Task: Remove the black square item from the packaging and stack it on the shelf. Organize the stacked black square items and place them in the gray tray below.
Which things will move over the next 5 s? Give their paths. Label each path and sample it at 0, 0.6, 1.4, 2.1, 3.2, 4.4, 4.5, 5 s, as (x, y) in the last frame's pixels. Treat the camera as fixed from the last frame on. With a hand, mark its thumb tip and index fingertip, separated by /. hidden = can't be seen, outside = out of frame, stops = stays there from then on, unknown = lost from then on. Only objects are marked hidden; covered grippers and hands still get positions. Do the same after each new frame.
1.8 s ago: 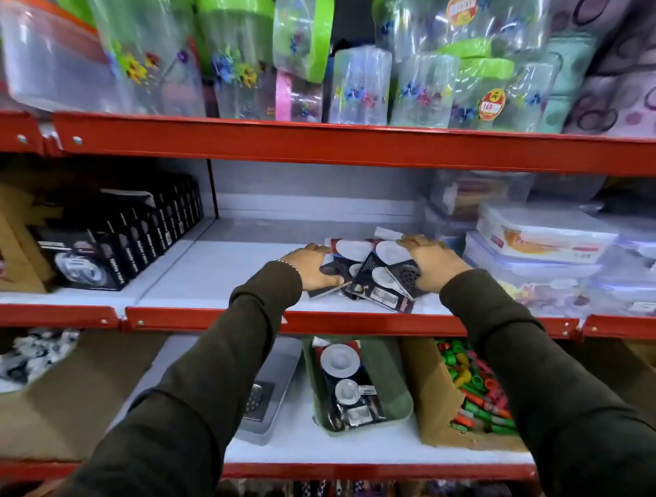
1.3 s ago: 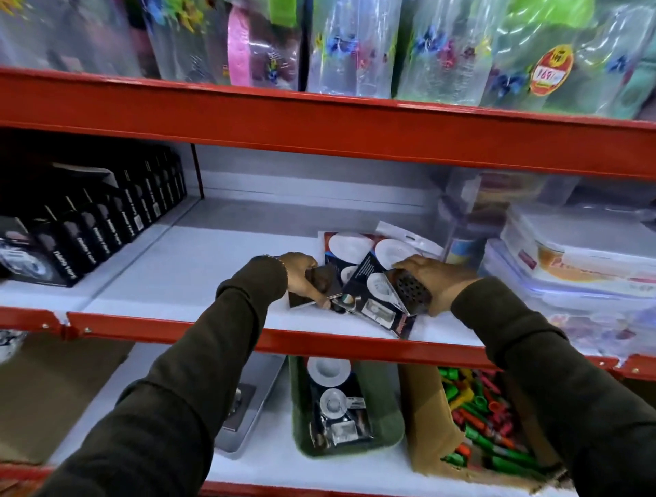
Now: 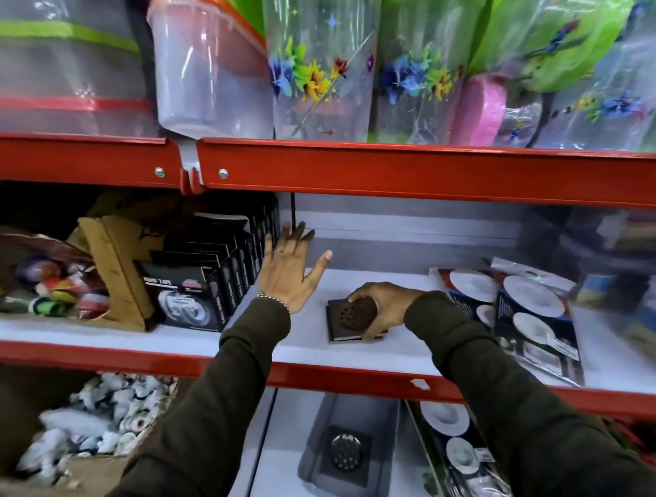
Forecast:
black square drain cover: (339, 325) (339, 325) (339, 325) (339, 325) (339, 325) (349, 324) (352, 324) (365, 443)
black square drain cover: (356, 314) (371, 324) (371, 324) (371, 324) (365, 479) (324, 446) stops
round sink strainer package with white hang tab: (534, 321) (534, 321) (502, 303) (526, 319) stops
left hand: (328, 253)/(311, 230) (387, 277)/(380, 257) (497, 342)/(483, 340) (439, 339)/(405, 315) (313, 336)/(307, 297) stops
right hand: (362, 340)/(350, 303) (438, 299)/(434, 271) (551, 336)/(541, 314) (551, 342)/(551, 305) outside/(347, 449) (345, 348)/(343, 306) (345, 346)/(346, 310) outside/(346, 415)

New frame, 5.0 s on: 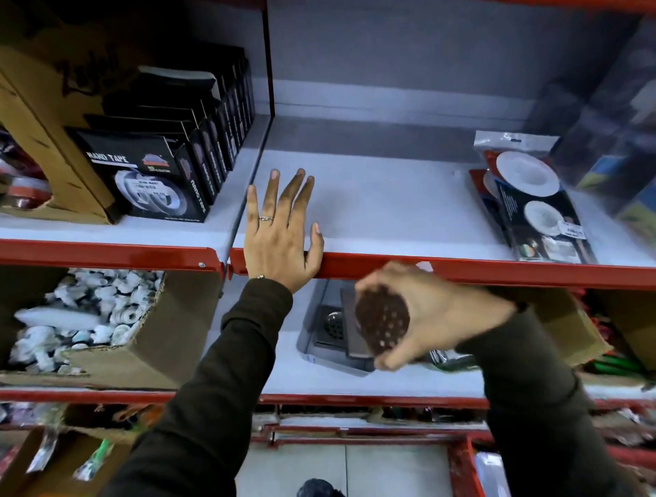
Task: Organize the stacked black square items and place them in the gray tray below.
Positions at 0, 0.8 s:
black square drain cover: (376, 321) (338, 327)
left hand: (312, 224)/(302, 177) (313, 225)/(310, 188)
right hand: (381, 369)/(356, 297) (331, 321)/(344, 319)

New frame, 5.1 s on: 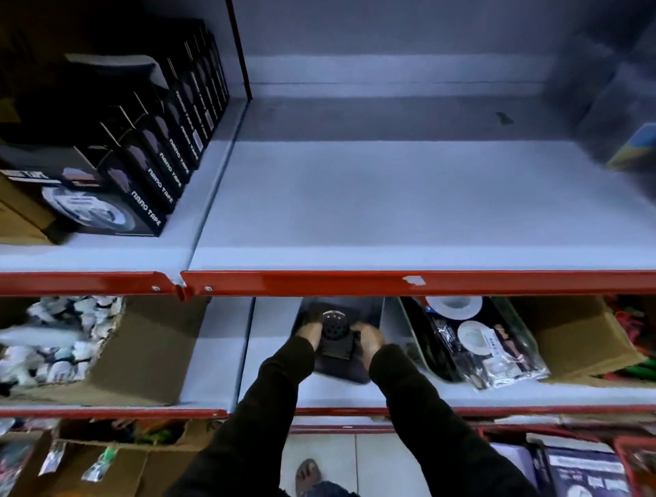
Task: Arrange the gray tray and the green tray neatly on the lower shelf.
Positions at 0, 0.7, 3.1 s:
black square drain cover: (335, 330) (335, 331) (364, 330)
left hand: (320, 316)/(323, 324) (329, 342)/(330, 302) (431, 291)/(414, 285)
right hand: (350, 333)/(346, 334) (344, 363)/(342, 314) (482, 293)/(478, 291)

